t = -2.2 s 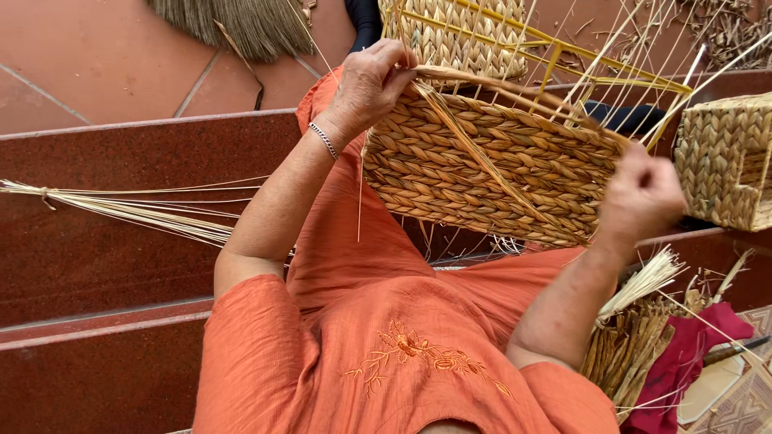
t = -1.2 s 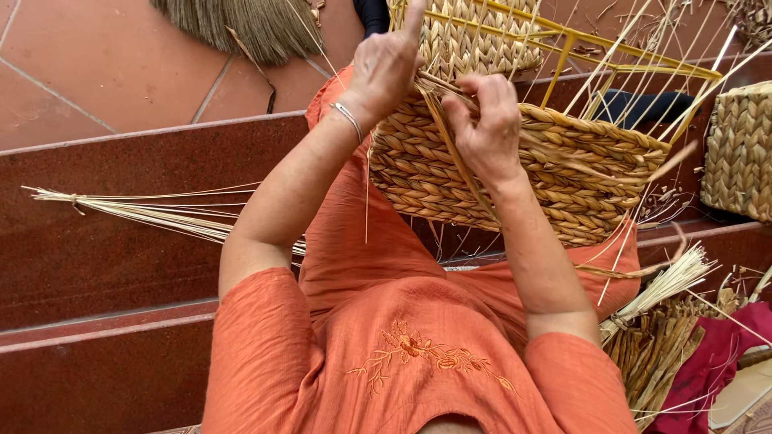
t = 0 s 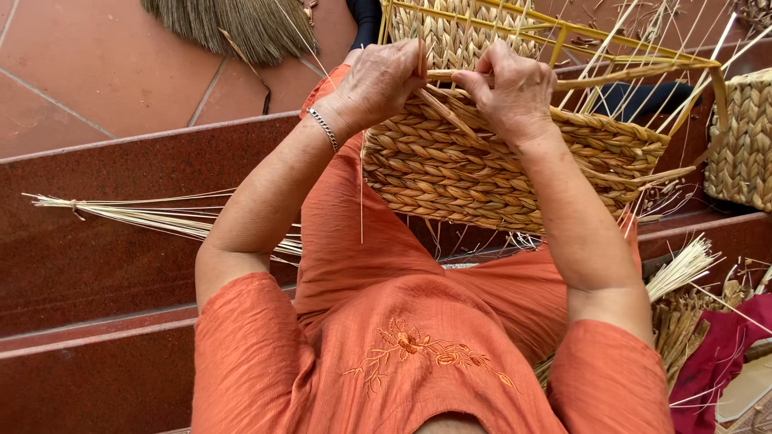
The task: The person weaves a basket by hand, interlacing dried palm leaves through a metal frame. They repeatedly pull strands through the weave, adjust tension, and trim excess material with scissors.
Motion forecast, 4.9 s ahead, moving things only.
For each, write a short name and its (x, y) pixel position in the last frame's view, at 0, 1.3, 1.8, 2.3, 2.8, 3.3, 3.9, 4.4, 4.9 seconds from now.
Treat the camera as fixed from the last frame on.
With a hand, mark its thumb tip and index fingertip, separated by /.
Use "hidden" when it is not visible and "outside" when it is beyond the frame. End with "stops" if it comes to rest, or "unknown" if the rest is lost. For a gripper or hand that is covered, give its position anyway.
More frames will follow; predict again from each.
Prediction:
long dried palm leaf strand: (615, 77) (612, 91) (583, 92) (581, 154) (661, 56) (606, 118) (592, 150) (572, 86) (600, 123)
left hand: (424, 78)/(414, 69) (454, 85)/(438, 81) (432, 70)/(428, 71) (436, 56)/(443, 48) (460, 108)/(450, 92) (451, 80)/(452, 74) (446, 55)/(460, 38) (467, 114)/(477, 95) (474, 84)/(463, 83)
right hand: (456, 75)/(482, 71) (508, 76)/(518, 78) (456, 76)/(484, 75) (484, 116)/(501, 111) (544, 61)/(559, 60) (499, 86)/(518, 82) (498, 124)/(522, 115) (555, 68)/(556, 72) (521, 99)/(527, 86)

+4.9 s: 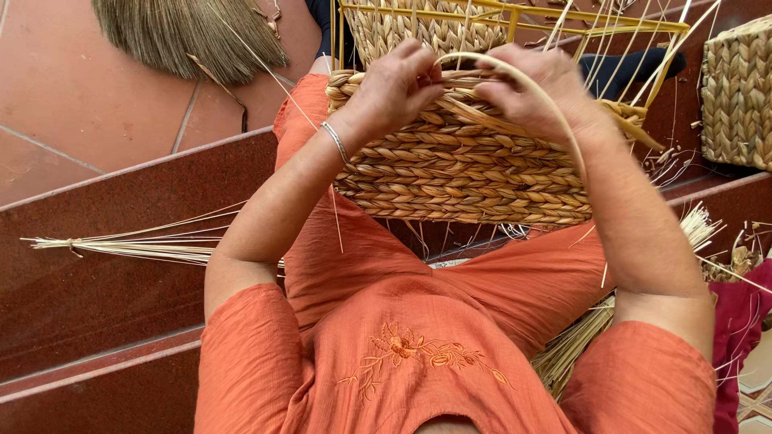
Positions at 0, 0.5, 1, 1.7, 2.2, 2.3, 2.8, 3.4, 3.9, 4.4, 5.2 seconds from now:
woven basket with yellow metal frame: (480, 123) (478, 122) (475, 121) (475, 120) (474, 118) (474, 119) (473, 118) (472, 121) (467, 121) (463, 118) (460, 120)
long dried palm leaf strand: (567, 99) (562, 137) (542, 114) (579, 85) (576, 132) (577, 144) (552, 109) (601, 84) (578, 104) (581, 119) (492, 28)
left hand: (434, 80)/(423, 81) (429, 55)/(426, 31) (442, 62)/(454, 63) (449, 68)/(447, 67) (444, 57)/(440, 28) (445, 58)/outside (448, 75)/(472, 67) (468, 71)/(465, 67) (468, 77)/(460, 69) (453, 64)/(449, 20) (458, 62)/(458, 48)
right hand: (483, 87)/(487, 73) (462, 95)/(481, 87) (516, 112)/(530, 112) (520, 92)/(527, 80) (488, 93)/(505, 93) (502, 87)/(511, 89) (512, 105)/(518, 89) (514, 79)/(529, 71) (483, 77)/(517, 76) (508, 89)/(525, 96) (566, 40)/(569, 32)

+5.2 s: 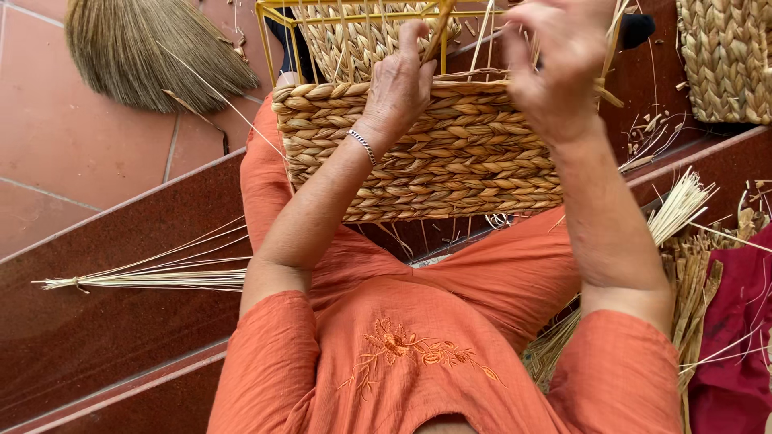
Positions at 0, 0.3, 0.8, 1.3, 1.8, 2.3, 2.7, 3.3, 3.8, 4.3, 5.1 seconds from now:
woven basket with yellow metal frame: (437, 117) (434, 116) (432, 116) (442, 110) (444, 109) (437, 110) (429, 101) (430, 94) (436, 93) (401, 68) (458, 98)
long dried palm leaf strand: (444, 22) (438, 21) (462, 32) (494, 32) (552, 30) (631, 84) (632, 87) (609, 107) (618, 118) (570, 80) (614, 108)
left hand: (424, 60)/(420, 47) (449, 73)/(427, 77) (413, 105)/(411, 74) (285, 101)/(286, 92) (280, 84)/(292, 83) (272, 72)/(289, 82) (252, 37)/(268, 52) (256, 30)/(268, 45) (254, 10)/(267, 13) (234, 4)/outside (420, 68)/(431, 59)
right hand: (514, 21)/(514, 13) (452, 37)/(445, 26) (481, 45)/(475, 32) (533, 49)/(524, 59) (614, 58)/(598, 59) (619, 76)/(619, 72) (607, 65)/(596, 73) (599, 90)/(586, 98) (609, 97)/(589, 105) (627, 136)/(614, 138) (734, 187)/(736, 182)

